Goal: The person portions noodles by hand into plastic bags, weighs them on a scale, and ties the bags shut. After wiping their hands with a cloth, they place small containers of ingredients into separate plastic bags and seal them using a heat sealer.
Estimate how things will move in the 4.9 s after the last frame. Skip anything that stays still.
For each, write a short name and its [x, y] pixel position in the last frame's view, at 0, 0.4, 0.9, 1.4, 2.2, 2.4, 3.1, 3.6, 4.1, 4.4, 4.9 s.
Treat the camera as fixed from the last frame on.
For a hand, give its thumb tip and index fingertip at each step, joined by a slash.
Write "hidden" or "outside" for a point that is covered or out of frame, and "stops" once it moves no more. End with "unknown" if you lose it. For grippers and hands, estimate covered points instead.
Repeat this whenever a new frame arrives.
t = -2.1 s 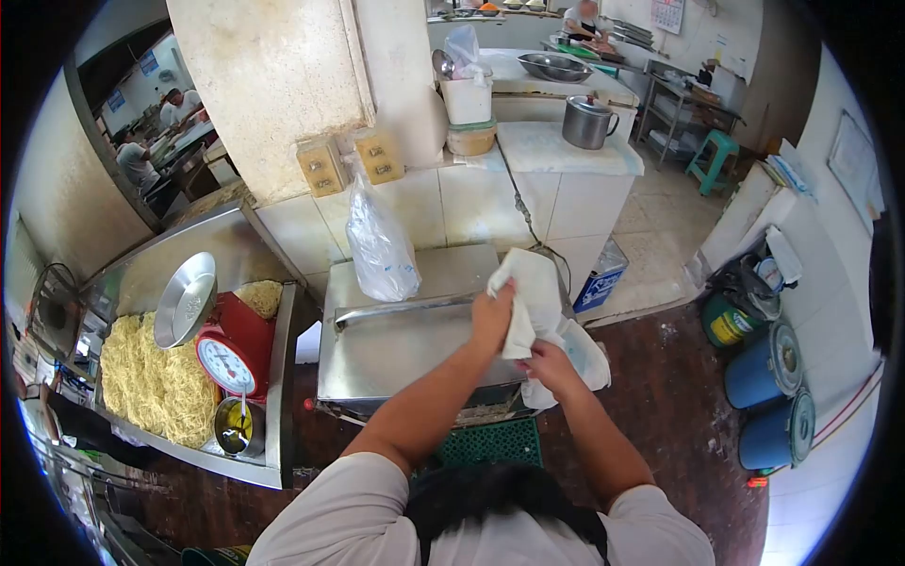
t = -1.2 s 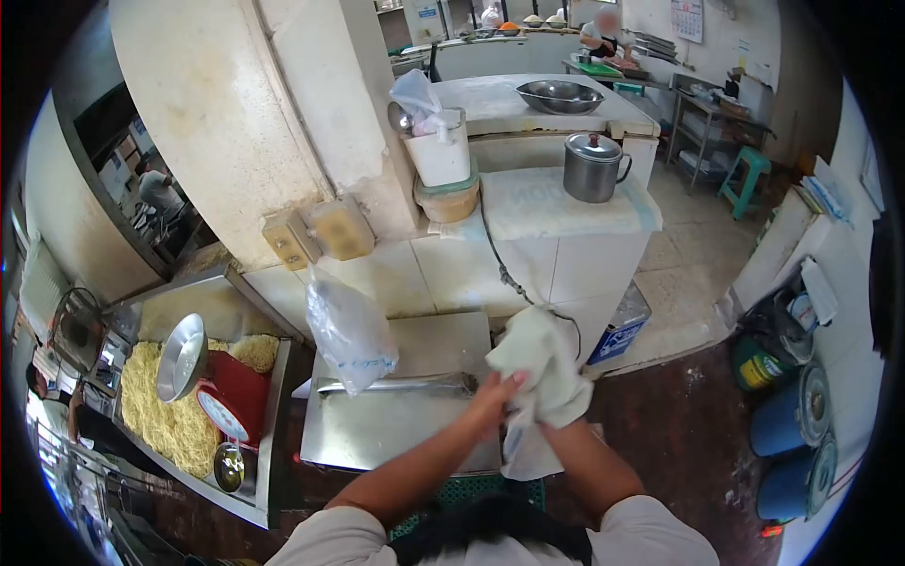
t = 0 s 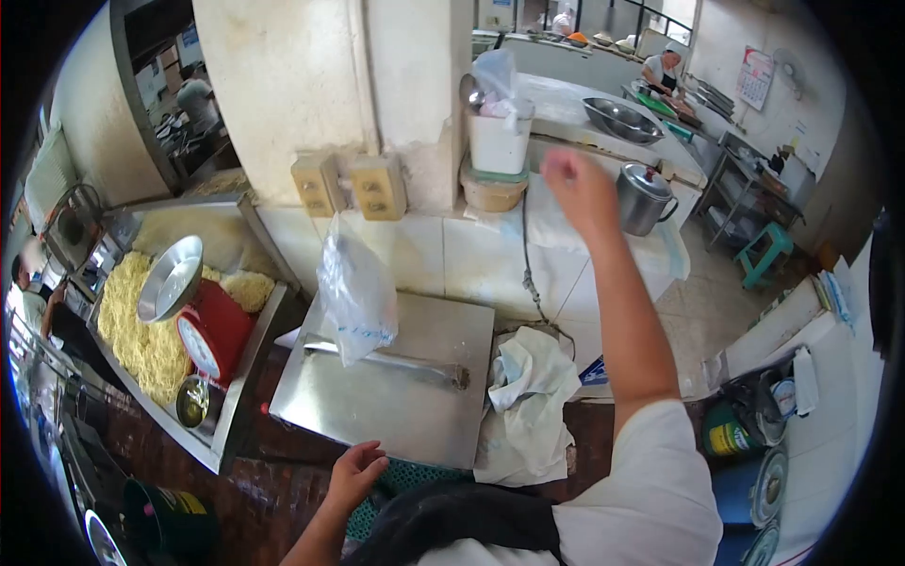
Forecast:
large filled clear plastic bag: [355, 294] [355, 294] [378, 286] [371, 299] [411, 294] [394, 293] [385, 301] stops
pink and blue plastic packet: [495, 81] [495, 81] [495, 81] [495, 81] [495, 81] [495, 81] [495, 81] [499, 79] [525, 73] [544, 65] [681, 109]
left hand: [388, 459]/[381, 443] [367, 449]/[359, 433] [366, 465]/[367, 450] [316, 332]/[308, 312] [382, 395]/[378, 357] [374, 382]/[373, 356] [322, 380]/[309, 357] [305, 402]/[298, 387] [318, 377]/[309, 362] [315, 357]/[307, 341] [508, 85]/[515, 86]
right hand: [549, 168]/[555, 155] [363, 270]/[390, 258] [396, 227]/[389, 223] [338, 246]/[355, 225] [412, 245]/[414, 231] [378, 247]/[389, 232] [466, 169]/[481, 157] [509, 106]/[523, 100] [543, 78]/[539, 86] [556, 62]/[551, 68] [694, 106]/[680, 100]

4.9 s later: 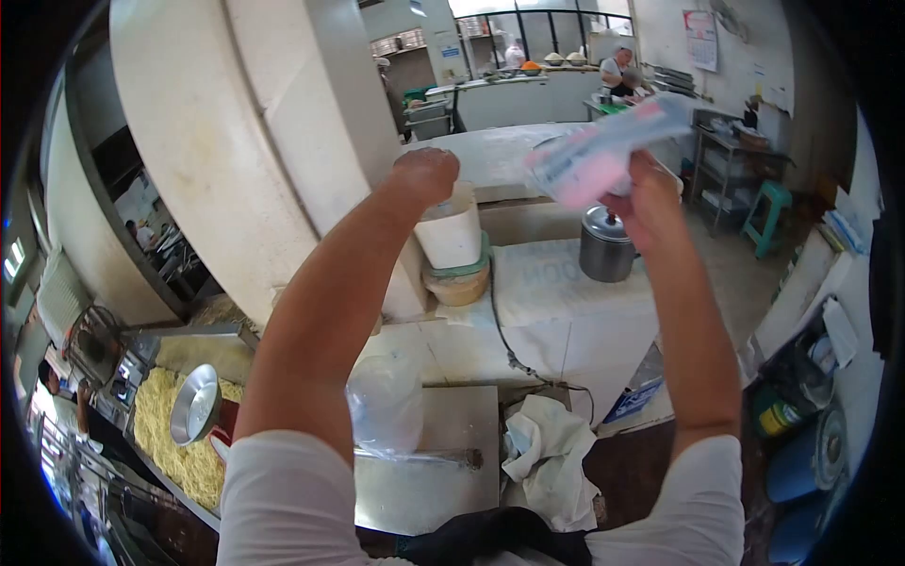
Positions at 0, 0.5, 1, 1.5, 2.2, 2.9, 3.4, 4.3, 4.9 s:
pink and blue plastic packet: [608, 151] [732, 273] [713, 259] [702, 258] [553, 158] [464, 135] [508, 141] [491, 167] [488, 169]
small crumpled clear plastic bag: hidden hidden hidden [435, 163] [381, 190] [394, 316] [486, 257] [492, 290] [490, 295]
left hand: [437, 180]/[446, 177] [434, 200]/[437, 190] [440, 204]/[444, 197] [445, 183]/[442, 181] [370, 194]/[384, 175] [368, 321]/[368, 309] [466, 258]/[465, 250] [469, 299]/[471, 288] [468, 304]/[472, 292]
right hand: [621, 142]/[607, 138] [750, 270]/[739, 254] [734, 254]/[718, 239] [722, 255]/[706, 243] [568, 145]/[557, 141] [466, 125]/[472, 131] [521, 129]/[515, 126] [501, 153]/[496, 151] [498, 157]/[492, 155]

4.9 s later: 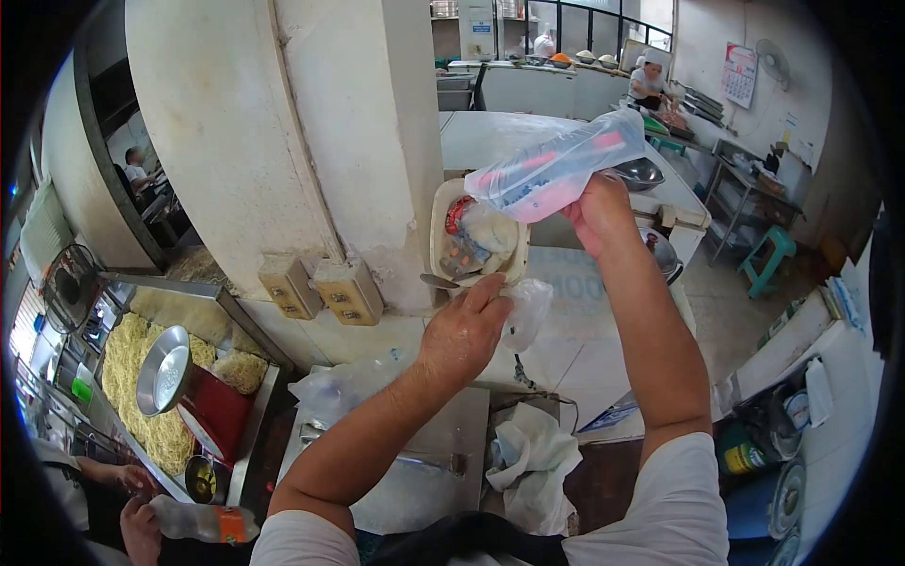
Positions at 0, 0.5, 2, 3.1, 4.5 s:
pink and blue plastic packet: [554, 168] [528, 153] [542, 181] [587, 174] [578, 179]
small crumpled clear plastic bag: [525, 313] [527, 284] [534, 326] [537, 323] [535, 330]
white plastic tub with spoon: [478, 233] [475, 218] [476, 256] [476, 241] [478, 253]
left hand: [496, 318]/[505, 306] [496, 280]/[503, 268] [503, 333]/[512, 321] [504, 324]/[513, 314] [510, 335]/[517, 326]
right hand: [568, 158]/[559, 153] [535, 148]/[530, 143] [558, 169]/[549, 164] [604, 162]/[596, 159] [594, 169]/[584, 162]

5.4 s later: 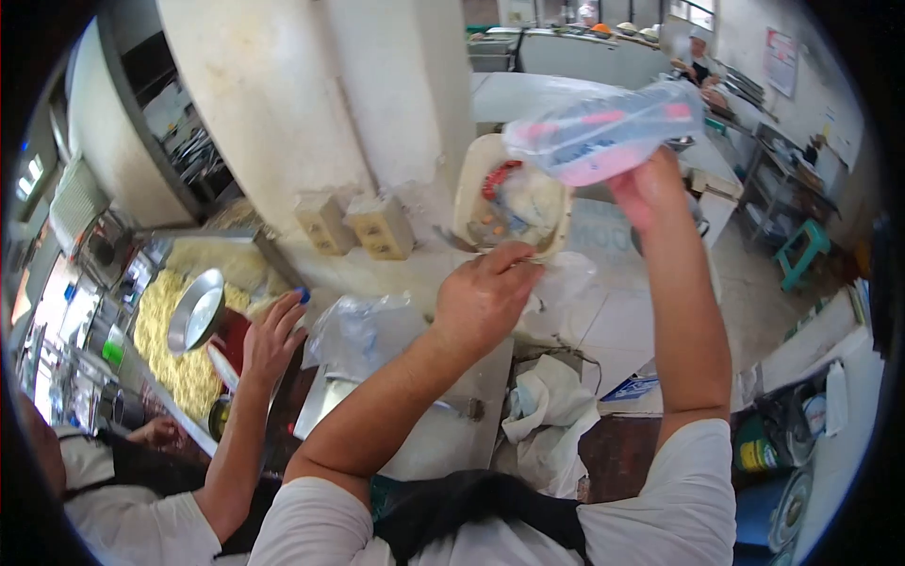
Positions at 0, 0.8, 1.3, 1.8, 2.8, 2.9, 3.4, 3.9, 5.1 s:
pink and blue plastic packet: [604, 133] [541, 347] [516, 396] [505, 413] [485, 422] [487, 423] [435, 418] [364, 446] [364, 446]
small crumpled clear plastic bag: [563, 287] [487, 486] [462, 507] [454, 500] [414, 485] [415, 485] [417, 482] [399, 467] [398, 467]
white plastic tub with spoon: [513, 201] [486, 407] [446, 450] [431, 438] stops
left hand: [521, 278]/[530, 270] [471, 473]/[475, 467] [436, 503]/[439, 499] [429, 502]/[435, 493] [399, 481]/[431, 481] [401, 480]/[433, 482] [405, 480]/[438, 487] [403, 489]/[420, 489] [362, 471]/[360, 452]
right hand: [620, 122]/[609, 115] [565, 325]/[553, 318] [544, 371]/[533, 365] [539, 386]/[523, 379] [510, 402]/[495, 400] [514, 402]/[498, 400] [453, 404]/[456, 392] [415, 473]/[417, 450] [423, 441]/[419, 424]

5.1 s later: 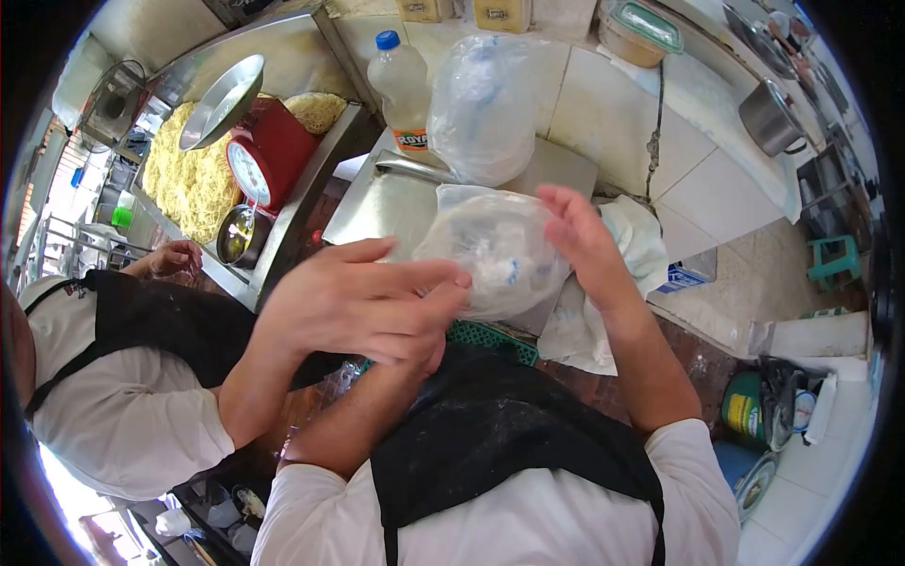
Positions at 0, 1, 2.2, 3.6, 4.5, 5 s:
small crumpled clear plastic bag: [492, 258] [493, 253] [485, 333] [518, 271] [509, 243] [508, 253]
left hand: [439, 261]/[432, 238] [435, 259]/[445, 237] [444, 318]/[453, 300] [522, 325]/[530, 282] [511, 291]/[506, 278] [503, 295]/[502, 283]
right hand: [547, 216]/[531, 202] [551, 222]/[540, 204] [545, 306]/[542, 291] [532, 282]/[536, 267] [681, 44]/[677, 36] [576, 233]/[581, 214]

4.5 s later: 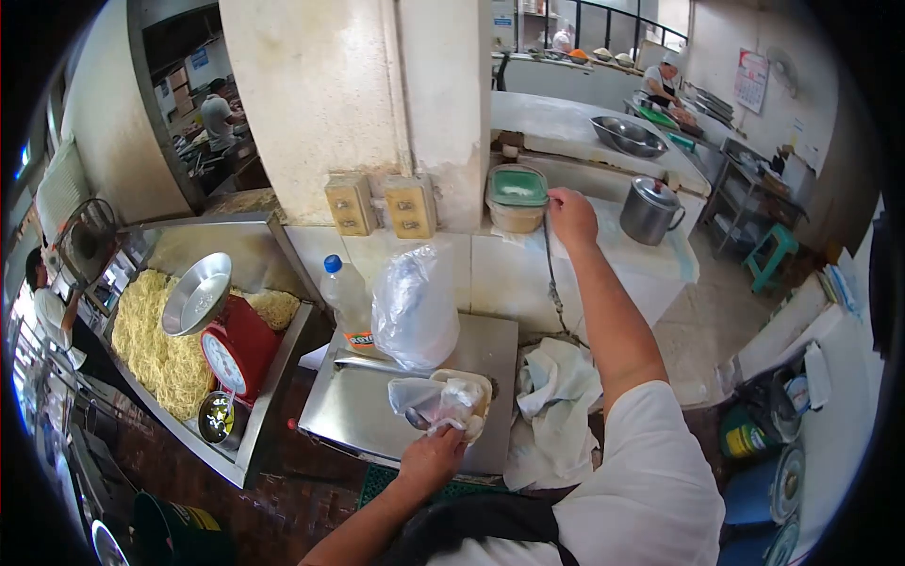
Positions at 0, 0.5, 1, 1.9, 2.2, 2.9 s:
pink and blue plastic packet: [424, 398] [424, 398] [452, 390] [539, 102] [518, 107] [545, 126]
small crumpled clear plastic bag: [452, 410] [454, 418] [471, 420] hidden hidden hidden
white plastic tub with spoon: [457, 402] [457, 402] [475, 408] [531, 151] [518, 159] [517, 162]
left hand: [463, 446]/[457, 437] [457, 450]/[455, 442] [467, 467]/[470, 447] [390, 502]/[383, 489] [386, 503]/[378, 491] [400, 497]/[393, 484]
right hand: [553, 199]/[550, 192] [501, 389]/[501, 375] [492, 444]/[496, 422] [534, 144]/[555, 146] [522, 150]/[541, 144] [541, 158]/[551, 154]

